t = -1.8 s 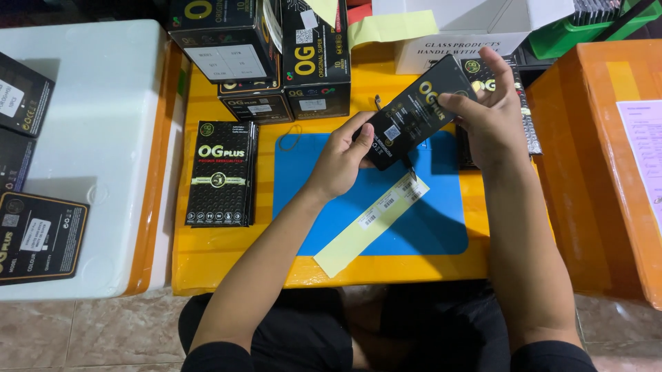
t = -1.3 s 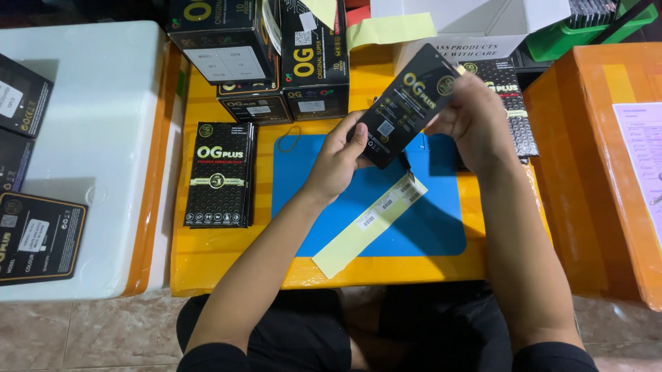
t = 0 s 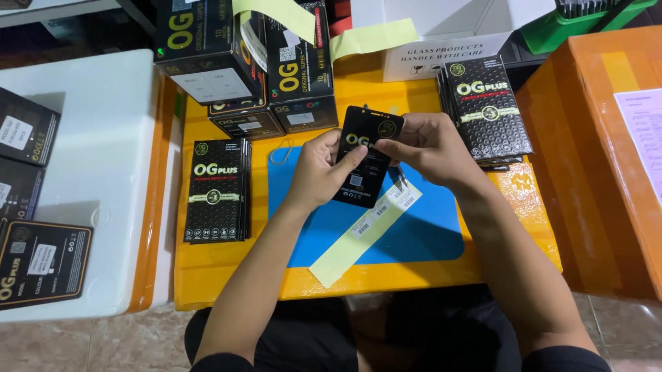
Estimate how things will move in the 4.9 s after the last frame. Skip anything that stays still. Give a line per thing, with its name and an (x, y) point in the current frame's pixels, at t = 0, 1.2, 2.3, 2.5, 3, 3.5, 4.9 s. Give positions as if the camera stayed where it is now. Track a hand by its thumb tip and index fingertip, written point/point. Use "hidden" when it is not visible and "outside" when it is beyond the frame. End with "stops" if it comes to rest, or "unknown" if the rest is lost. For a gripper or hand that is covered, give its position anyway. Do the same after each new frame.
phone LCD screen with black front and blue backing film: (366, 157) (362, 180) (371, 126) (368, 116) (341, 105) (377, 75) (384, 70)
left hand: (370, 142)/(371, 145) (332, 135)/(356, 159) (389, 179)/(359, 115) (356, 146)/(360, 111) (325, 133)/(333, 102) (374, 155)/(381, 150) (376, 155)/(376, 159)
right hand: (386, 148)/(385, 143) (376, 165)/(377, 164) (387, 122)/(387, 116) (374, 125)/(373, 124) (371, 148)/(361, 133) (391, 123)/(385, 103) (392, 124)/(389, 103)

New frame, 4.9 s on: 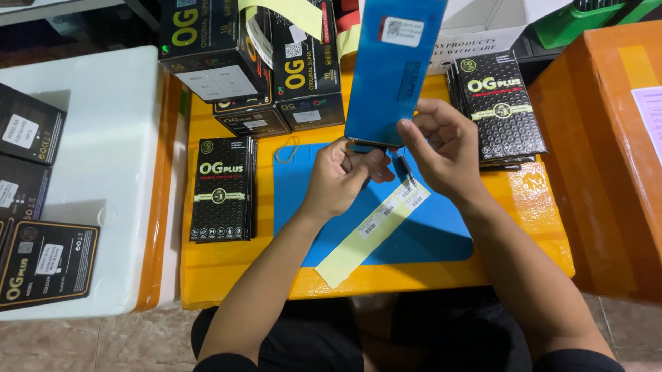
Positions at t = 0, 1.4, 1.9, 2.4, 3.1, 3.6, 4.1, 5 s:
phone LCD screen with black front and blue backing film: (393, 66) (367, 85) (369, 85) (368, 86) (353, 113) (356, 151) (383, 105) (336, 151)
left hand: (385, 154)/(384, 158) (392, 228)/(398, 213) (391, 217)/(396, 208) (390, 223)/(395, 211) (373, 176)/(388, 170) (377, 179)/(376, 173) (395, 176)/(377, 167) (313, 131)/(322, 144)
right hand: (400, 122)/(397, 100) (393, 139)/(386, 113) (392, 135)/(386, 111) (392, 138)/(386, 111) (393, 144)/(381, 134) (388, 154)/(374, 172) (400, 147)/(391, 128) (345, 216)/(330, 136)

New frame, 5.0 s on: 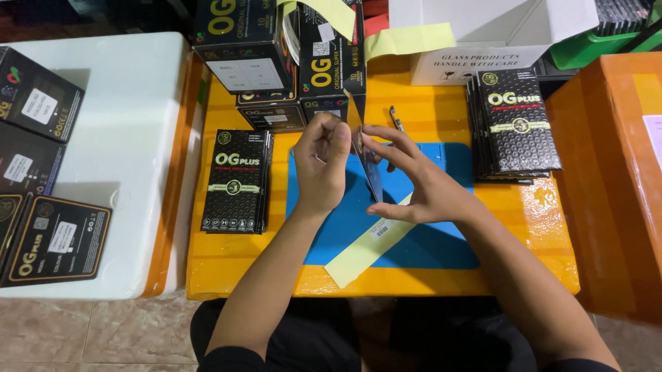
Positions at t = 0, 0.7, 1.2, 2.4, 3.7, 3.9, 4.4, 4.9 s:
phone LCD screen with black front and blue backing film: (363, 150) (390, 106) (403, 144) (388, 138) (359, 119) (359, 116) (371, 101) (403, 75)
left hand: (345, 128)/(350, 141) (371, 140)/(368, 96) (391, 157)/(398, 120) (384, 145)/(388, 111) (345, 132)/(337, 96) (338, 128)/(336, 93) (386, 143)/(368, 97) (393, 150)/(381, 101)
right hand: (364, 215)/(358, 134) (406, 137)/(417, 89) (389, 177)/(421, 90) (382, 192)/(395, 106) (401, 161)/(385, 154) (403, 150)/(398, 129) (403, 149)/(396, 129) (417, 135)/(415, 112)

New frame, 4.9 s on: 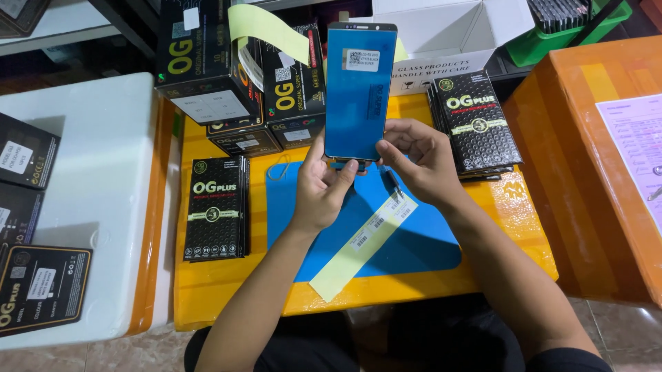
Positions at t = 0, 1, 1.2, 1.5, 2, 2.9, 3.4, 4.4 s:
phone LCD screen with black front and blue backing film: (358, 93) (355, 95) (355, 96) (356, 94) (356, 97) (345, 104) (344, 107) (357, 153)
left hand: (356, 164)/(341, 119) (353, 158)/(343, 119) (351, 160)/(342, 123) (353, 160)/(345, 127) (353, 154)/(351, 135) (348, 154)/(347, 140) (349, 161)/(345, 133) (363, 167)/(354, 137)
right hand: (380, 147)/(375, 125) (377, 149)/(372, 130) (377, 149)/(372, 130) (378, 149)/(373, 131) (374, 151)/(371, 131) (359, 163)/(356, 146) (363, 156)/(363, 155) (381, 144)/(384, 147)

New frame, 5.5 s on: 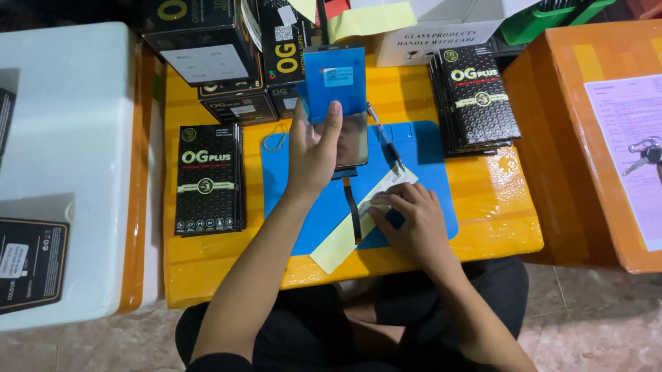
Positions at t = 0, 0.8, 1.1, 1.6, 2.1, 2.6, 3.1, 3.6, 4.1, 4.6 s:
phone LCD screen with black front and blue backing film: (338, 110) (345, 112) (346, 114) (343, 114) (345, 115) (342, 113) (340, 115) (349, 115) (346, 116) (349, 121)
small white barcode sticker: (365, 210) (365, 210) (365, 210) (365, 210) (375, 200) (380, 125) (355, 126) (361, 130) (357, 129) (364, 131)
left hand: (339, 107)/(324, 77) (346, 110)/(336, 85) (346, 110)/(336, 87) (348, 109)/(335, 85) (351, 111)/(341, 91) (340, 109)/(334, 92) (336, 109)/(326, 86) (346, 122)/(340, 98) (339, 117)/(338, 93) (355, 120)/(342, 94)
right hand: (371, 209)/(372, 201) (371, 210)/(370, 205) (370, 211)/(370, 205) (362, 218)/(367, 206) (366, 223)/(384, 216) (385, 123)/(384, 120) (362, 136)/(368, 129) (356, 132)/(363, 129) (365, 126)/(368, 118) (351, 140)/(363, 109)

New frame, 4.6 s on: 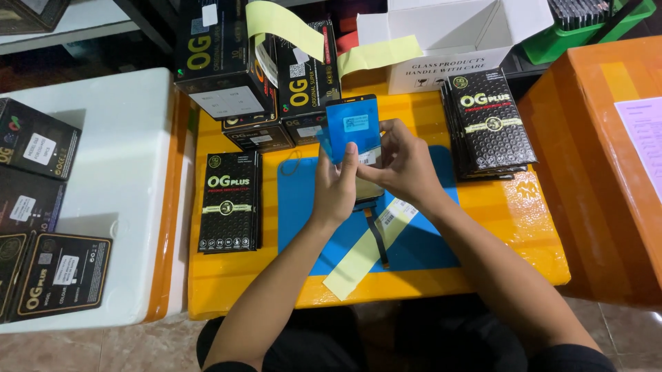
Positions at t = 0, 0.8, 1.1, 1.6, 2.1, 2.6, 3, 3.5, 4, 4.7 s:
phone LCD screen with black front and blue backing film: (356, 147) (327, 135) (327, 138) (331, 140) (345, 143) (346, 143) (347, 143) stops
clear pen with black grip: (383, 171) (383, 171) (379, 160) (446, 137) (429, 167) (421, 170) (415, 179) (418, 178) (424, 175) (422, 173)
small white barcode sticker: (368, 157) (336, 144) (337, 145) (341, 147) (357, 150) (358, 149) (359, 150) (360, 149) stops
left hand: (357, 147)/(349, 122) (316, 132)/(310, 108) (319, 132)/(308, 108) (319, 135)/(314, 112) (344, 145)/(339, 120) (347, 149)/(340, 123) (345, 149)/(340, 123) (348, 150)/(342, 124) stops
right hand: (359, 164)/(371, 135) (391, 167)/(387, 137) (396, 171)/(401, 170) (406, 133)/(404, 113) (371, 156)/(379, 150) (362, 163)/(373, 155) (365, 160)/(375, 151) (362, 154)/(373, 149) (367, 150)/(379, 156) (374, 139)/(386, 157)

